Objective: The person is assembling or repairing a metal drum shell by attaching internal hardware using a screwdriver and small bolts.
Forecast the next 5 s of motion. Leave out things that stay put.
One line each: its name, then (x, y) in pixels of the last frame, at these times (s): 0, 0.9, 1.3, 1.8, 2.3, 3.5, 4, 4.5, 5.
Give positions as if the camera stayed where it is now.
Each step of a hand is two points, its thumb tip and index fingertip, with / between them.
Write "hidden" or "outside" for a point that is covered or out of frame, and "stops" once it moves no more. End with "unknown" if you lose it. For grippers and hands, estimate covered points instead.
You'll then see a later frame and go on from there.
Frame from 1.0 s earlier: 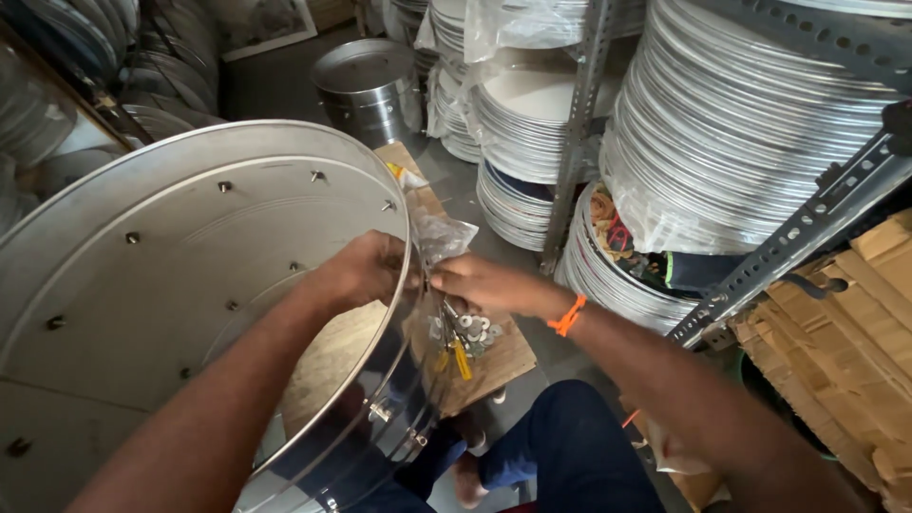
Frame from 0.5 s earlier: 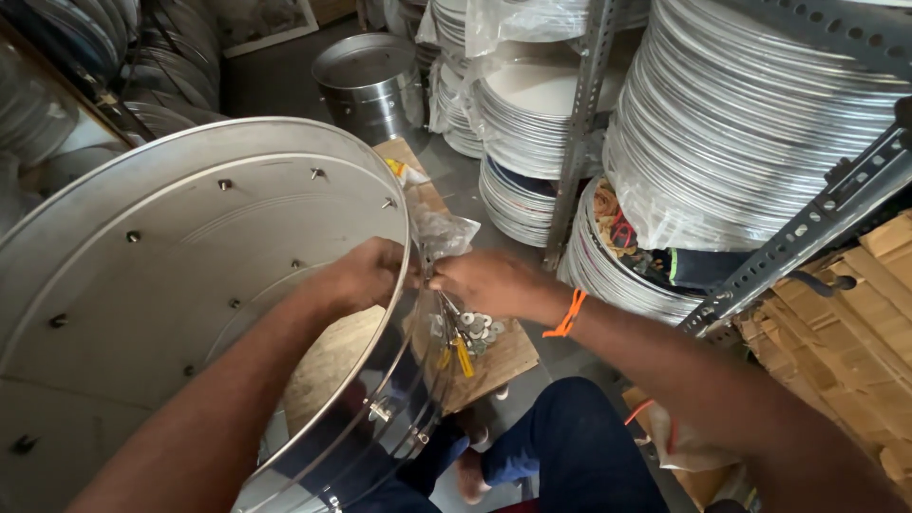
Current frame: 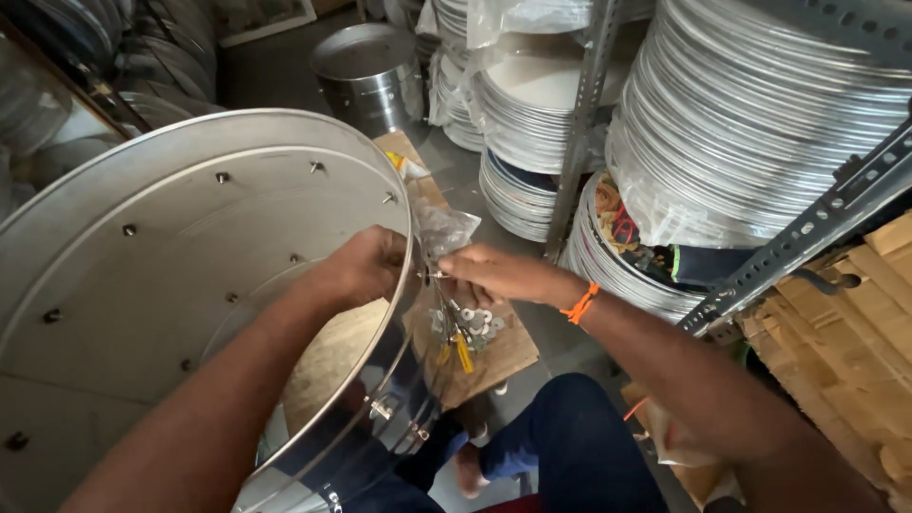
small chrome drum lug: (436, 274) (434, 270) (428, 268) (433, 275) (434, 275) (433, 276) (437, 277) (441, 280) (444, 298)
right hand: (441, 272)/(447, 294) (435, 270)/(430, 291) (446, 280)/(445, 270) (436, 276)/(428, 293) (439, 281)/(444, 292) (444, 289)/(449, 271) (448, 286)/(442, 268) (429, 311)/(418, 288) (432, 267)/(422, 283)

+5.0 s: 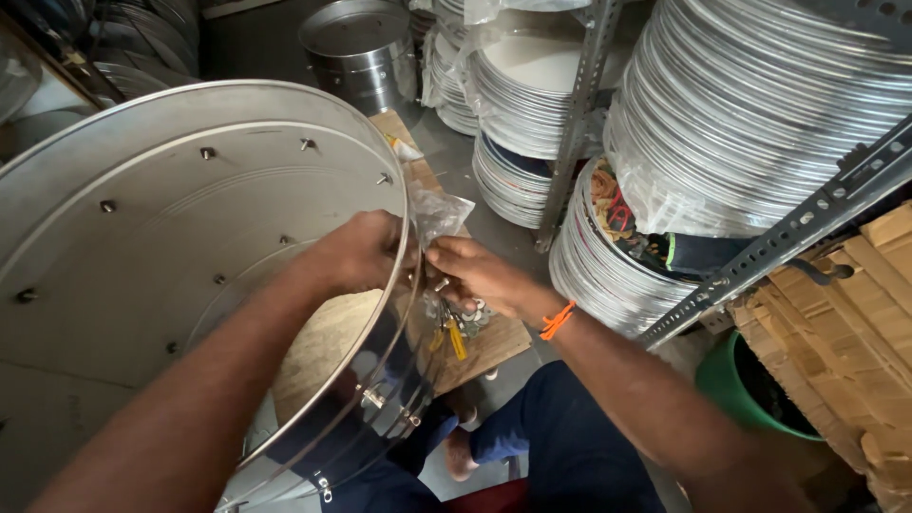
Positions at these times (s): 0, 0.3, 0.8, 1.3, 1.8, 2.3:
white round washer: hidden hidden (446, 284) (496, 327) (481, 306) (469, 278)
small metal bolt: hidden hidden hidden (363, 168) (447, 243) (468, 252)
left hand: (411, 276)/(411, 265) (414, 270)/(413, 264) (374, 221)/(376, 216) (356, 186)/(365, 180) (441, 248)/(436, 242) (444, 265)/(451, 247)
right hand: (431, 251)/(419, 267) (425, 248)/(408, 267) (455, 285)/(448, 293) (501, 327)/(502, 326) (486, 310)/(484, 311) (479, 264)/(457, 272)

